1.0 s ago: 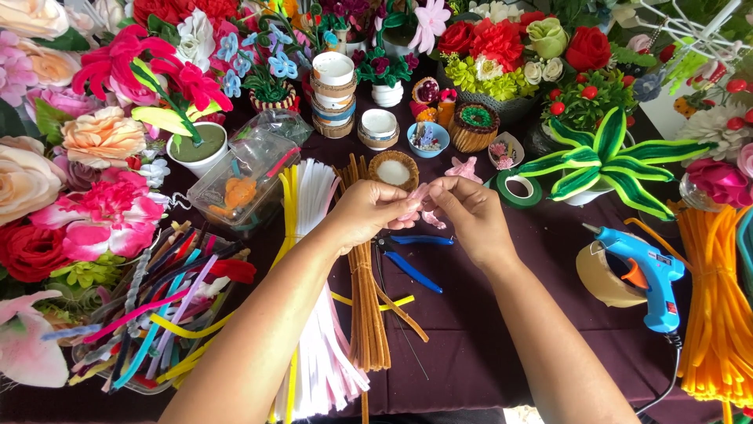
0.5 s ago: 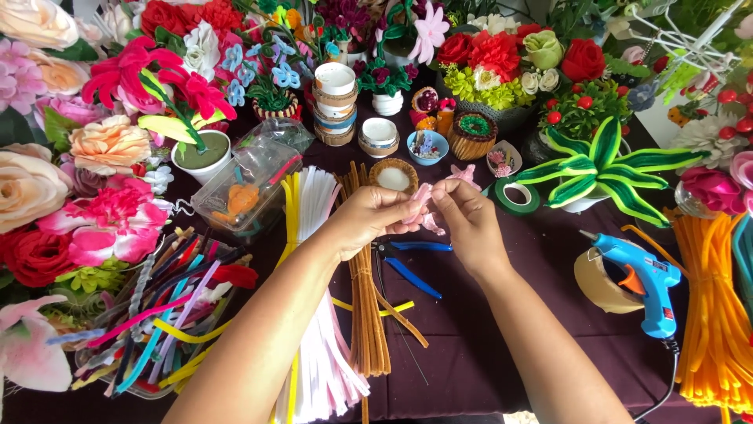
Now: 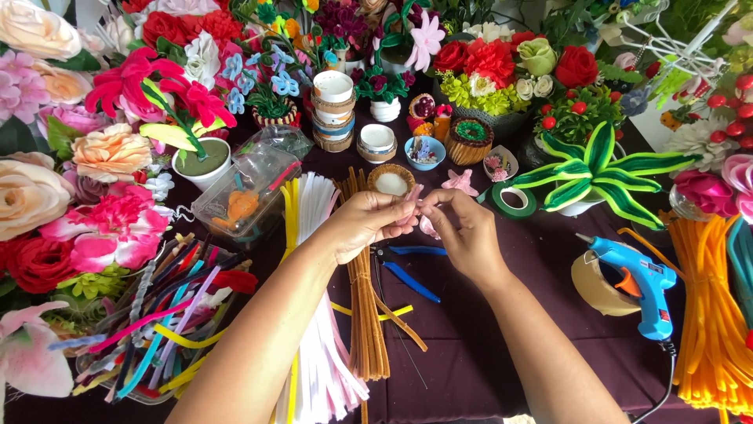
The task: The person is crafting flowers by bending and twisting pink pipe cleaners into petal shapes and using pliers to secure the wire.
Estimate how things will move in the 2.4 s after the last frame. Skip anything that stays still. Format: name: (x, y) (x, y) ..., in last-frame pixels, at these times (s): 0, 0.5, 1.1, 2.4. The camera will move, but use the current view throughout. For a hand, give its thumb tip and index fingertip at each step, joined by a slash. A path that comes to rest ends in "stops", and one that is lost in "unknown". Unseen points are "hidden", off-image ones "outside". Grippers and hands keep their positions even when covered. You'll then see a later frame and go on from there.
left hand: (413, 204)/(420, 212) (414, 212)/(419, 218) (411, 229)/(414, 235) (406, 211)/(412, 207)
right hand: (422, 208)/(422, 203) (438, 203)/(431, 195) (416, 222)/(411, 220) (423, 212)/(428, 211)

